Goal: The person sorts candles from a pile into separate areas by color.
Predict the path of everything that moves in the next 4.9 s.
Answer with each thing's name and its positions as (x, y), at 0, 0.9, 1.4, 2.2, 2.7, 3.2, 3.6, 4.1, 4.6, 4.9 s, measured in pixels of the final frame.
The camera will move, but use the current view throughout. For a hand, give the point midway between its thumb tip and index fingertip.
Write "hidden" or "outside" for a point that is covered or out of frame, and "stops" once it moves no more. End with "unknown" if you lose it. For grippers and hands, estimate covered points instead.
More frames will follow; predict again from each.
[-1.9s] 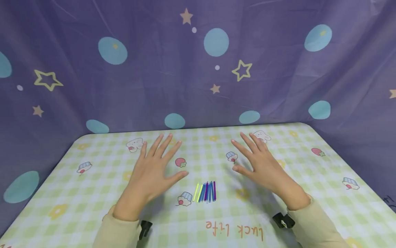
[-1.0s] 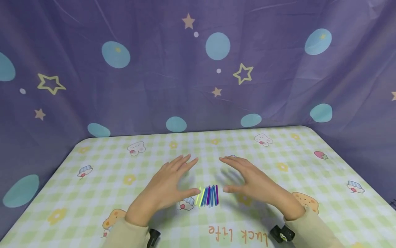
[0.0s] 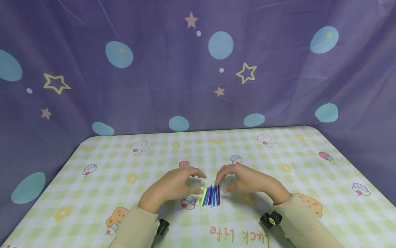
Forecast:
purple candle: (219, 195) (219, 194) (222, 194) (226, 188) (228, 171) (224, 158) stops
right hand: (216, 189) (216, 194) (218, 194) (223, 189) (226, 172) (221, 159) (220, 155) (221, 156) (222, 154) (221, 158)

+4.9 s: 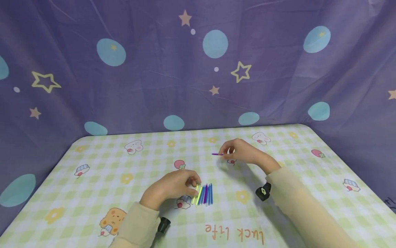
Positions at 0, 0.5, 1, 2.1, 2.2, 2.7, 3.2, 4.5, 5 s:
purple candle: (205, 194) (205, 194) (205, 194) (206, 194) (206, 195) (207, 193) (208, 193) (207, 192) (211, 176)
right hand: (216, 157) (204, 180) (201, 190) (202, 190) (202, 190) (204, 190) (205, 190) (206, 187) (211, 174)

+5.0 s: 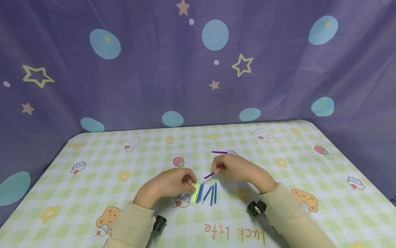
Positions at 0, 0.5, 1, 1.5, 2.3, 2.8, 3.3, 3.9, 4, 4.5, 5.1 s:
purple candle: (211, 175) (218, 158) (222, 156) stops
left hand: (191, 186) (190, 187) (190, 186) (190, 186) (191, 186) (192, 186) (199, 187) (201, 195) (202, 196) (201, 196) (199, 196)
right hand: (211, 173) (217, 158) (221, 152) (221, 151) (223, 155) (225, 154) (226, 155) (225, 159) (225, 160) stops

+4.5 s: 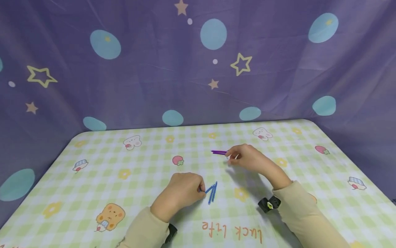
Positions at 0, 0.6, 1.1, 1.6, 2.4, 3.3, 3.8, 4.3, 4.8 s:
blue candle: (209, 189) (210, 191) (208, 192) (207, 182) (200, 156) (191, 152) stops
left hand: (199, 194) (197, 194) (193, 195) (199, 185) (193, 157) (183, 153) (183, 153) (189, 157) (201, 173)
right hand: (223, 159) (222, 161) (221, 168) stops

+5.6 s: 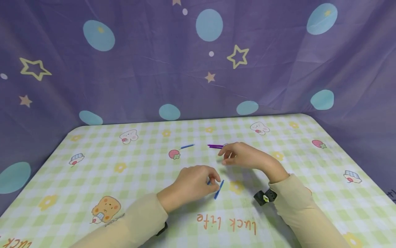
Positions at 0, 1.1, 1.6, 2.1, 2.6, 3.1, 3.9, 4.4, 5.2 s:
blue candle: (219, 189) (222, 186) (222, 187) (213, 171) (198, 155) (191, 145) (191, 152) stops
left hand: (214, 185) (215, 189) (214, 191) (207, 174) (192, 156) (185, 146) (185, 147) (194, 153) (204, 182)

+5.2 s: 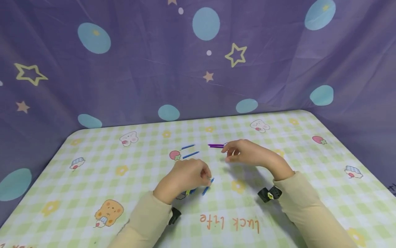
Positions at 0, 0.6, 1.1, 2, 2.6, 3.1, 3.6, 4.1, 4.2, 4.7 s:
blue candle: (208, 187) (209, 186) (212, 181) (196, 152) (187, 147) (188, 148) stops
left hand: (205, 182) (205, 185) (204, 184) (191, 153) (181, 149) (181, 148) (180, 151) (189, 154) (190, 158) (192, 177)

